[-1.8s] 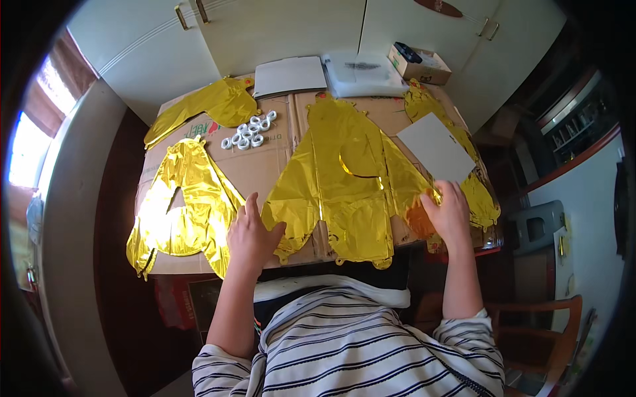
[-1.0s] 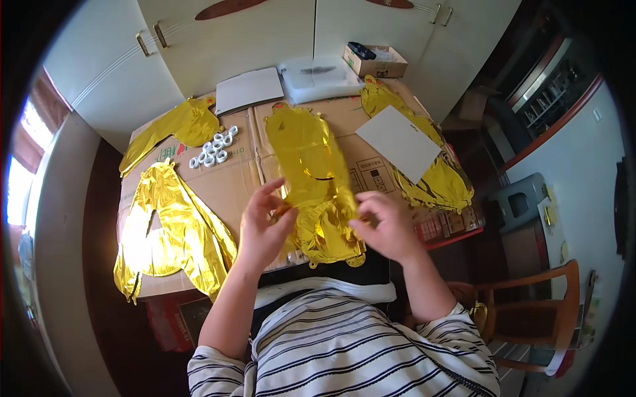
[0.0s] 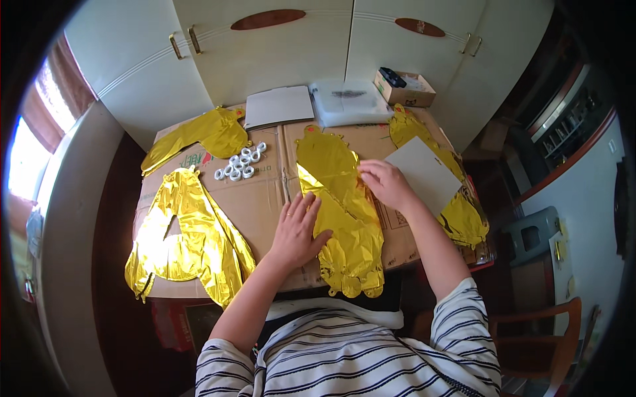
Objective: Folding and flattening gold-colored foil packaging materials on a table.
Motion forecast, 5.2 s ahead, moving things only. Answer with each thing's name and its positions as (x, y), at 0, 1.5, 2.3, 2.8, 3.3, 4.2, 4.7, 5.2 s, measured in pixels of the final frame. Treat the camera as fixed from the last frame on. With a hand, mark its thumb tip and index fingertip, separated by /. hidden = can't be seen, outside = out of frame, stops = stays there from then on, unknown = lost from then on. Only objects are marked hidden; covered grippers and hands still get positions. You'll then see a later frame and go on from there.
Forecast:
left hand: (328, 232)/(317, 200) (336, 250)/(329, 217) (333, 249)/(333, 220) (320, 242)/(325, 205) (308, 211)/(315, 196) (312, 203)/(308, 175) (311, 206)/(307, 175) (331, 207)/(326, 179)
right hand: (363, 175)/(360, 167) (336, 147)/(328, 137) (338, 158)/(332, 148) (331, 262)/(322, 246) (328, 258)/(320, 246) (329, 262)/(320, 246) (330, 272)/(323, 255) (326, 271)/(319, 256)

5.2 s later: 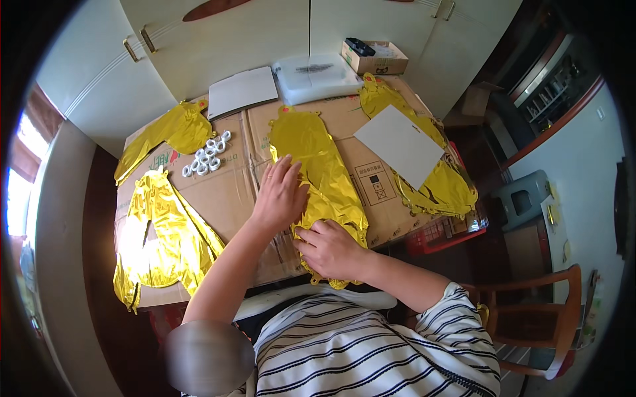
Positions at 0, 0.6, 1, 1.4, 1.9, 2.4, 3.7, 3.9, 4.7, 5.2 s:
left hand: (304, 189)/(295, 160) (301, 185)/(292, 149) (292, 212)/(281, 169) (280, 169)/(263, 127) (292, 160)/(289, 137) (326, 202)/(330, 176) (335, 183)/(338, 164) (334, 184)/(338, 165) (338, 175)/(337, 156) (336, 176)/(337, 157)
right hand: (308, 257)/(297, 243) (308, 259)/(300, 243) (308, 261)/(300, 243) (309, 260)/(299, 243) (308, 260)/(300, 244) (345, 209)/(340, 192) (347, 205)/(340, 191) (355, 196)/(349, 181) (357, 207)/(348, 194) (361, 207)/(351, 193)

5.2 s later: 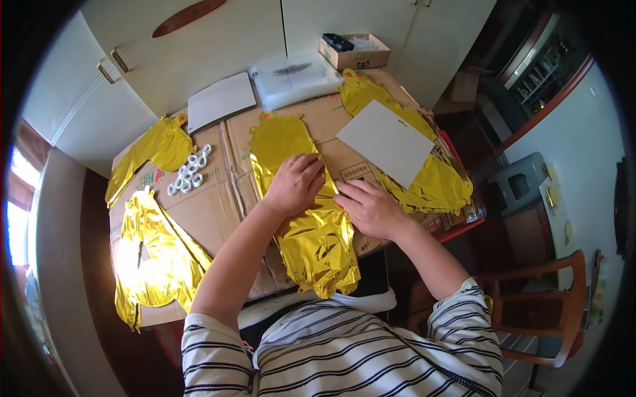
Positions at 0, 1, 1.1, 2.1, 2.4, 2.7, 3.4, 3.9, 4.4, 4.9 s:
left hand: (321, 180)/(320, 160) (324, 183)/(322, 159) (324, 184)/(321, 159) (325, 185)/(320, 158) (326, 185)/(321, 158) (328, 187)/(323, 158) (327, 186)/(324, 157) (327, 176)/(319, 150) (333, 180)/(319, 150) (294, 160)/(284, 137)
right hand: (349, 211)/(337, 197) (356, 225)/(342, 212) (357, 230)/(343, 219) (357, 228)/(346, 217) (357, 229)/(347, 218) (362, 229)/(350, 218) (359, 230)/(346, 218) (358, 230)/(346, 219) (361, 236)/(350, 224) (365, 237)/(351, 227)

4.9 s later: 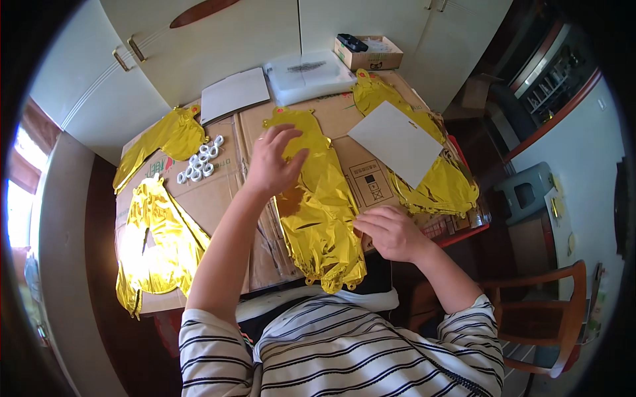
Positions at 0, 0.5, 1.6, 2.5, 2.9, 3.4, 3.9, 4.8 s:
gold foil balloon: (311, 193) (312, 193) (315, 225) (322, 226) (323, 217) (327, 208) (317, 210) (310, 198)
left hand: (305, 154)/(297, 131) (292, 231)/(276, 203) (307, 277)/(317, 265) (344, 277)/(351, 267) (320, 274)/(318, 255) (330, 253)/(335, 247) (328, 268)/(339, 260) (283, 239)/(270, 218)
right hand: (372, 233)/(359, 223) (371, 239)/(360, 218) (369, 290)/(361, 283) (358, 280)/(361, 279) (379, 238)/(382, 231) (379, 232)/(379, 229) (367, 236)/(365, 235) (350, 229)/(349, 227)

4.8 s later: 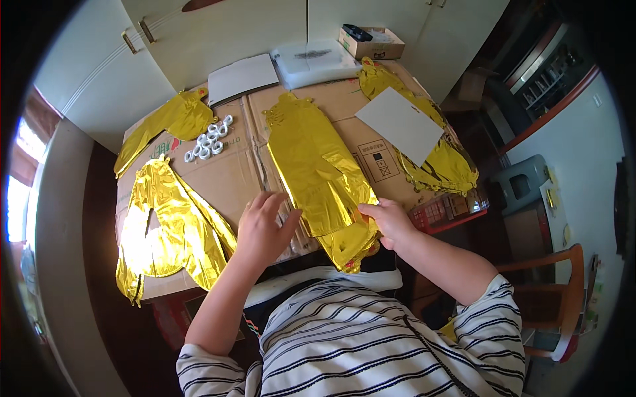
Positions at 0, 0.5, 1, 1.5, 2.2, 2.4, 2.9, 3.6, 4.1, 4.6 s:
left hand: (294, 213)/(282, 193) (280, 169)/(257, 149) (284, 164)/(267, 143) (292, 182)/(290, 159) (303, 209)/(297, 182) (304, 210)/(298, 176) (304, 213)/(293, 175) (306, 222)/(286, 168) (303, 225)/(286, 169) (303, 227)/(287, 172)
right hand: (358, 205)/(357, 204) (360, 216)/(356, 213) (360, 224)/(357, 221) (360, 224)/(356, 219) (379, 193)/(378, 180) (363, 197)/(356, 176) (360, 198)/(353, 179) (365, 205)/(354, 174) (362, 201)/(355, 176) (367, 207)/(356, 178)

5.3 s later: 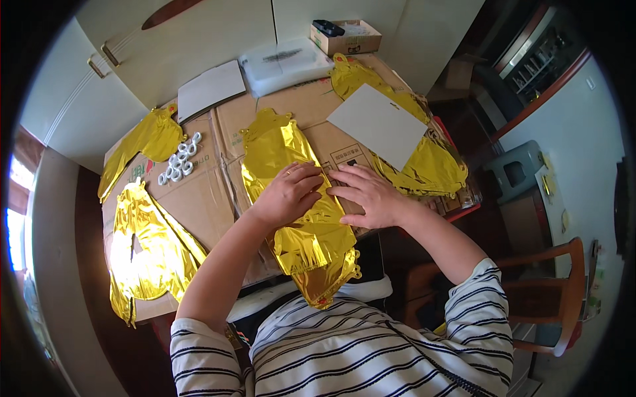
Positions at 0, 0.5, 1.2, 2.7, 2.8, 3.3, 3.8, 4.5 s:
left hand: (318, 196)/(321, 180) (317, 197)/(321, 179) (318, 197)/(321, 180) (324, 177)/(312, 154) (319, 170)/(309, 146) (293, 143)/(289, 129) (279, 228)/(277, 213) (273, 235)/(266, 203)
right hand: (344, 220)/(331, 189) (359, 237)/(346, 203) (352, 239)/(343, 209) (336, 218)/(330, 200) (335, 219)/(330, 202) (335, 219)/(329, 203) (338, 216)/(331, 200) (340, 211)/(334, 195)

